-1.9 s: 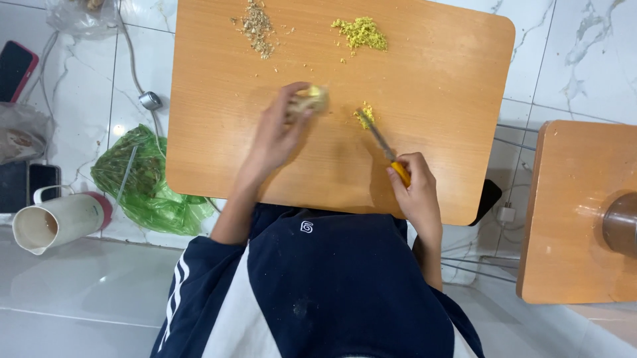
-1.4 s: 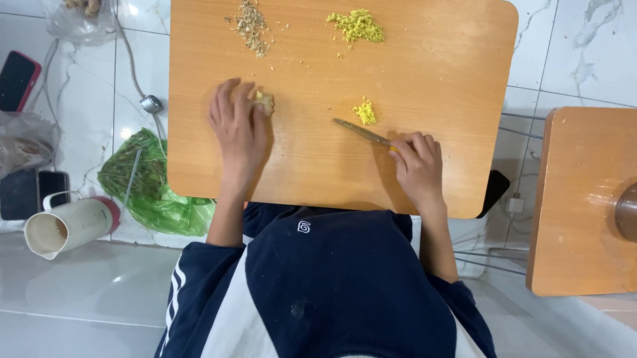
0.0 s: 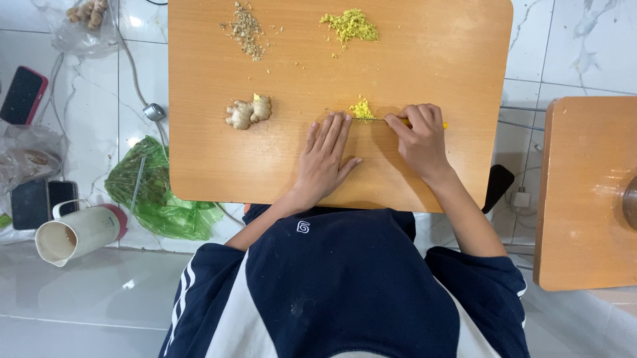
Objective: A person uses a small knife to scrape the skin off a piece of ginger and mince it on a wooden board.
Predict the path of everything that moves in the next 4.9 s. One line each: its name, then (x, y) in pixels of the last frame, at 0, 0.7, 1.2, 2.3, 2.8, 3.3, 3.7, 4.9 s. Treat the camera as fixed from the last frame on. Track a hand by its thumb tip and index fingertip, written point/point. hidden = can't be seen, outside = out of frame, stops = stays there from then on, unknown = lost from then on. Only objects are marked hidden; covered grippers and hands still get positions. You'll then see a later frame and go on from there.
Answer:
small knife with yellow handle: (394, 121) (393, 118) (395, 114) stops
left hand: (364, 159)/(349, 118) (362, 155)/(347, 115) (362, 154)/(348, 114) (358, 150)/(346, 114) (354, 150)/(349, 114) stops
right hand: (397, 118)/(389, 121) (397, 115)/(389, 118) (398, 110)/(391, 115) (384, 109)/(391, 113) (387, 108)/(392, 114) (384, 105)/(390, 111) (385, 106)/(392, 113) (392, 107)/(392, 116)

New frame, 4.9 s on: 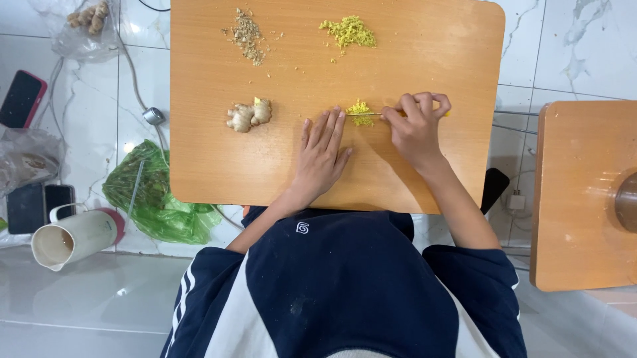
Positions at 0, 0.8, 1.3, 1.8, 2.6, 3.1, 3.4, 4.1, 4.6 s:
small knife with yellow handle: (393, 113) (387, 105) (386, 99) (381, 94) (388, 104) (394, 114) (390, 106) (386, 100) (388, 110)
left hand: (351, 150)/(343, 114) (348, 148)/(341, 114) (350, 147)/(339, 113) (351, 146)/(337, 111) (328, 140)/(326, 116) (340, 144)/(339, 115) (339, 141)/(339, 115) (341, 143)/(335, 115) (344, 144)/(337, 114)
right hand: (389, 109)/(390, 118) (386, 101)/(384, 111) (382, 93)/(380, 105) (373, 92)/(375, 99) (386, 98)/(390, 106) (389, 110)/(388, 117) (389, 101)/(387, 108) (382, 94)/(382, 101) (391, 104)/(385, 113)

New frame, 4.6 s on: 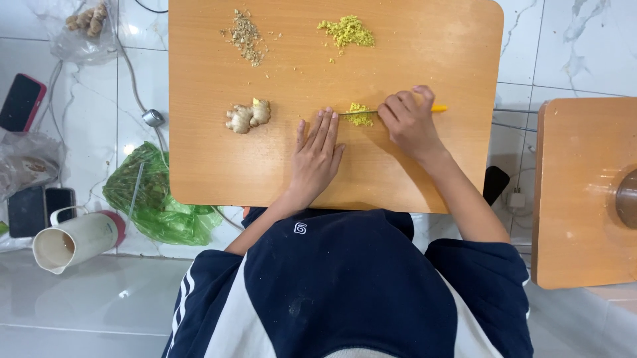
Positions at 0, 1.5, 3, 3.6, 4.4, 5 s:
left hand: (343, 144)/(336, 115) (356, 151)/(339, 113) (350, 150)/(339, 113) (352, 150)/(338, 113) stops
right hand: (390, 104)/(384, 113) (385, 106)/(386, 115) (378, 109)/(389, 115) (378, 107)/(383, 115) (385, 100)/(384, 110) (385, 105)/(388, 115)

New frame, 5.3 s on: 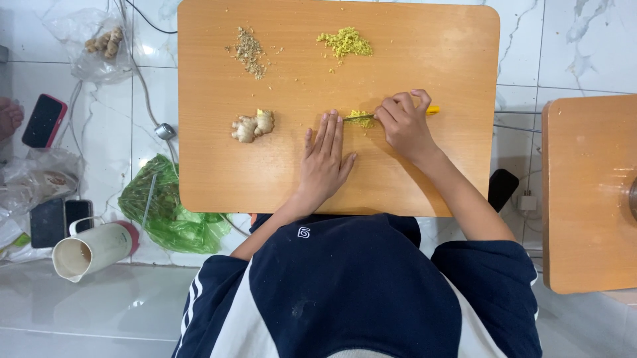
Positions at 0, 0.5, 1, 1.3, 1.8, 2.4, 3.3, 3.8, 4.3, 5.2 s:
small knife with yellow handle: (385, 114) (389, 129) (390, 119) (384, 115) (382, 111) stops
right hand: (377, 110)/(381, 116) (381, 122)/(387, 131) (376, 113)/(385, 121) (374, 112)/(382, 118) (369, 108)/(379, 110) (366, 108)/(378, 112) (366, 105)/(377, 109) (366, 107)/(378, 109) stops

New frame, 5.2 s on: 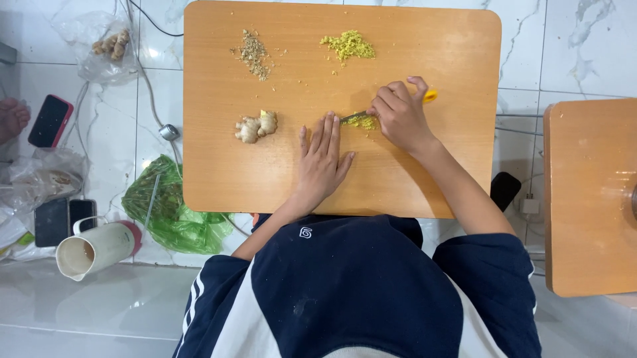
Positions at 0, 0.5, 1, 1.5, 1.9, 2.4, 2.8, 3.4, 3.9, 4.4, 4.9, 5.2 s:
small knife with yellow handle: (382, 109) (378, 107) (386, 97) (406, 135) (393, 104) (388, 75) (392, 136) (377, 70) (393, 129) (381, 70) (391, 78) (389, 84)
small heap of minced ginger: (363, 122) (363, 122) (363, 122) (363, 122) (368, 101) (363, 69) (357, 65) hidden hidden hidden hidden hidden
left hand: (355, 153)/(338, 118) (353, 153)/(335, 119) (345, 144)/(325, 113) (334, 141)/(307, 111) (332, 140)/(304, 111) (329, 140)/(302, 113) (328, 140)/(304, 113) (317, 139)/(299, 119) (263, 133)/(242, 114) (267, 134)/(238, 107) (269, 146)/(241, 106) (269, 138)/(253, 115)
right hand: (363, 109)/(378, 109) (363, 104)/(375, 107) (378, 90)/(388, 95) (399, 130)/(411, 134) (383, 98)/(397, 101) (390, 66)/(395, 75) (390, 124)/(397, 134) (374, 60)/(380, 66) (382, 126)/(396, 125) (376, 61)/(386, 67) (398, 76)/(399, 80) (391, 107)/(392, 80)

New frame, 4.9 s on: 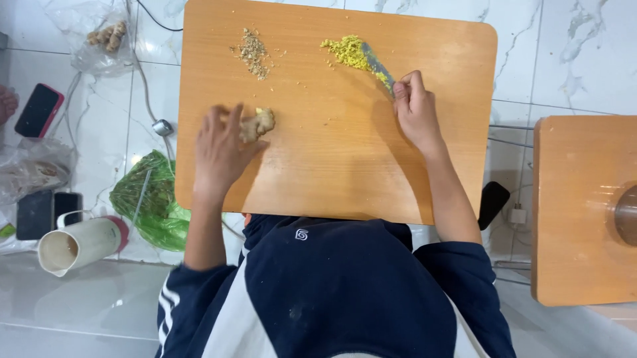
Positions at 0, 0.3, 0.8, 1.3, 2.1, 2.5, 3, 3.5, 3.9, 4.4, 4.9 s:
knobbly piece of ginger root: (255, 124) (258, 124) (338, 90) (328, 82) (333, 75) (335, 74) (332, 73) (329, 72) (329, 63) (331, 59) (334, 64)
small knife with yellow handle: (390, 86) (388, 91) (388, 81) (362, 80) (360, 73) (360, 70) (356, 76) (373, 114) (398, 106) (364, 60) (358, 65)
left hand: (267, 147)/(240, 106) (267, 140)/(252, 116) (342, 92)/(337, 83) (343, 91)/(329, 68) (338, 83)/(325, 52) (339, 86)/(331, 61) (337, 80)/(330, 59) (335, 77)/(326, 56) (335, 72)/(327, 48) (332, 63)/(325, 38) (345, 70)/(333, 45)
right hand: (397, 84)/(398, 88) (389, 115)/(391, 88) (378, 106)/(396, 72) (363, 112)/(368, 87) (365, 104)/(374, 86) (364, 97)/(369, 83) (363, 101)/(366, 93) (380, 138)/(380, 130) (400, 133)/(410, 114) (378, 80)/(378, 63) (359, 88)/(368, 72)

